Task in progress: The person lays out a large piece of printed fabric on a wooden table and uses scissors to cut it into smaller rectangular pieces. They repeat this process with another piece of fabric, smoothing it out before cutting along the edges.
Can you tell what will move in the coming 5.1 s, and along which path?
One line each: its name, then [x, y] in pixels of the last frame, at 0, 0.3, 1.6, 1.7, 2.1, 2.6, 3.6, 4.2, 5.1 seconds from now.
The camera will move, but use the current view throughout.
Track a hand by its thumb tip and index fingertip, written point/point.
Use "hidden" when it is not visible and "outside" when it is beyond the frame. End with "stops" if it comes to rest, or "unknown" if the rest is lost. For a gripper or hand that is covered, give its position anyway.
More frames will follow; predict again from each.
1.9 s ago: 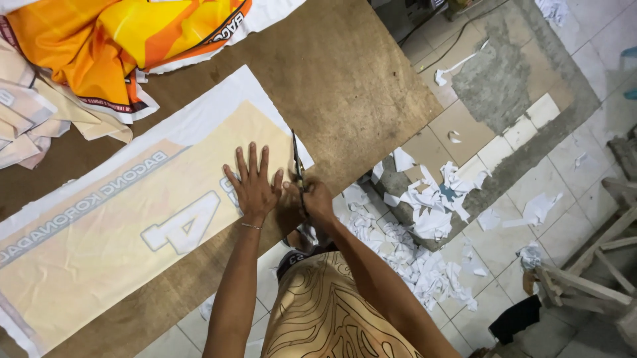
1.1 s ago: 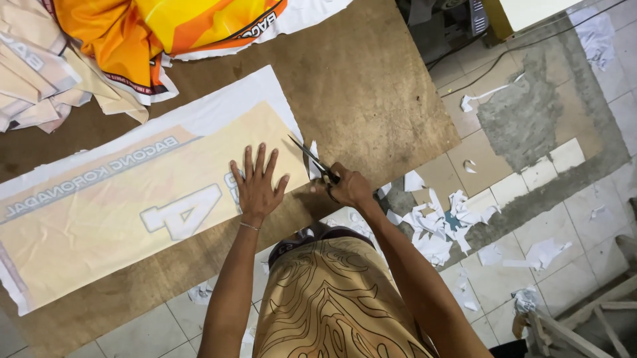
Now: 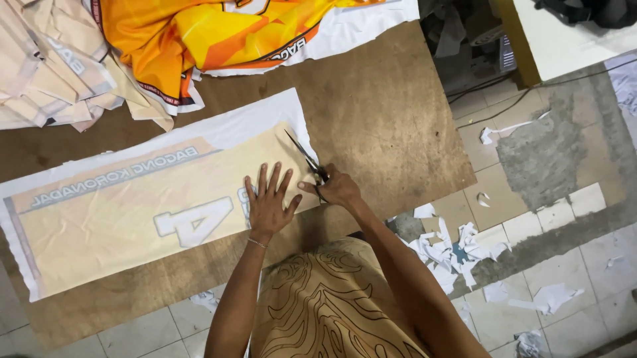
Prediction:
black scissors: [314, 166] [312, 161] [309, 105] [302, 107] [297, 113] [283, 124] [248, 158] [215, 169] [363, 170]
left hand: [301, 197]/[291, 170] [301, 198]/[291, 170] [320, 169]/[301, 149] [320, 169]/[300, 149] [319, 168]/[300, 150] [316, 171]/[298, 148] [233, 196]/[226, 189] [226, 209]/[226, 197] [386, 279]/[384, 254]
right hand: [307, 187]/[322, 176] [317, 179]/[316, 173] [322, 115]/[318, 105] [321, 113]/[314, 107] [315, 126]/[307, 111] [297, 137]/[293, 123] [251, 175]/[266, 163] [210, 185]/[221, 182] [346, 167]/[351, 173]

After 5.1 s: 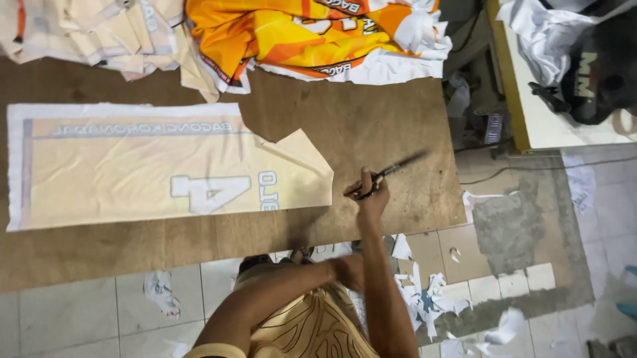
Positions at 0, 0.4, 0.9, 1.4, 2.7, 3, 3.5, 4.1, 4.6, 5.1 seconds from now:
black scissors: [382, 175] [403, 152] [396, 175] [403, 171] [372, 129] [363, 131] [348, 133] [330, 132] [315, 135] [284, 136]
pale printed jersey panel with number 4: [164, 167] [171, 162] [265, 171] [284, 182] stops
left hand: [379, 283]/[379, 262] [332, 191]/[314, 165] [356, 173]/[349, 155] [184, 226]/[152, 217] [364, 172]/[349, 159] [365, 175]/[350, 159] [357, 173]/[339, 159] [341, 171]/[324, 161] [337, 175]/[324, 162] [333, 178]/[320, 163]
right hand: [368, 169]/[370, 176] [394, 167]/[405, 160] [387, 197]/[404, 186] [404, 191]/[413, 181] [387, 142]/[380, 130] [376, 144]/[369, 128] [363, 150]/[354, 131] [340, 150]/[336, 131] [320, 151]/[320, 133] [295, 149]/[296, 135]

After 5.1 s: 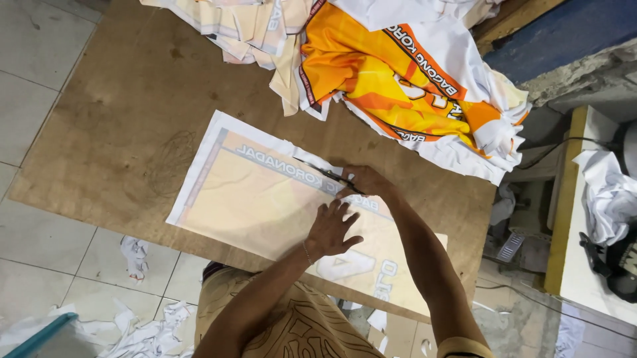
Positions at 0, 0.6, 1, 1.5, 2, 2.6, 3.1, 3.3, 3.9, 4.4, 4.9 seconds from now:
black scissors: [332, 176] [309, 163] [292, 159] [260, 146] [228, 137] [269, 237] [169, 261] [162, 252] [158, 239] [156, 239] [166, 220]
long white fabric strip: hidden hidden hidden [298, 156] [298, 156] [2, 196] hidden hidden hidden hidden hidden
white and lilac fabric strip: hidden hidden hidden hidden hidden hidden [203, 167] [198, 168] [194, 169] [190, 168] [196, 169]
left hand: [360, 237]/[353, 215] [302, 219]/[295, 199] [300, 219]/[293, 199] [297, 222]/[291, 200] [295, 214]/[293, 191] [129, 228]/[106, 214] [178, 202]/[179, 201] [175, 213]/[173, 214] [172, 214]/[168, 209] [166, 216]/[160, 208] [171, 216]/[162, 211]
right hand: [337, 193]/[343, 180] [309, 188]/[318, 165] [290, 182]/[303, 163] [255, 171]/[272, 151] [230, 166]/[248, 143] [245, 254]/[266, 245] [150, 276]/[159, 278] [139, 263]/[147, 268] [138, 249]/[146, 257] [133, 251]/[147, 261] [151, 227]/[158, 239]

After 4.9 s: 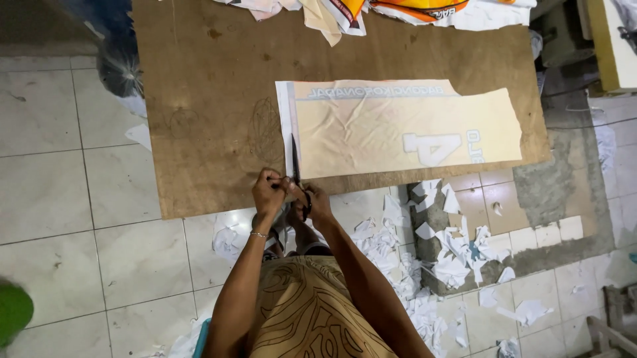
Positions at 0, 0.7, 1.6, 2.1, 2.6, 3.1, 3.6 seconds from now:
black scissors: [297, 174] [297, 136] [324, 130] [478, 168] [517, 170] [488, 144] [467, 154]
pale printed jersey panel with number 4: [400, 127] [400, 127] [400, 127] [410, 125] [439, 129] outside outside
white and lilac fabric strip: [286, 129] [289, 134] [284, 242] hidden hidden hidden hidden
orange and yellow printed jersey fabric: [428, 10] [428, 10] [428, 10] [428, 10] [428, 10] [428, 10] outside
left hand: [286, 178]/[277, 177] [286, 182]/[278, 180] [291, 217]/[287, 212] [339, 113]/[331, 123] [397, 104]/[391, 110] outside [343, 23]/[348, 5]
right hand: [291, 183]/[296, 194] [294, 136]/[295, 156] [317, 145]/[329, 147] [471, 169]/[465, 175] [511, 166]/[503, 177] [480, 145]/[477, 159] [457, 156]/[455, 164]

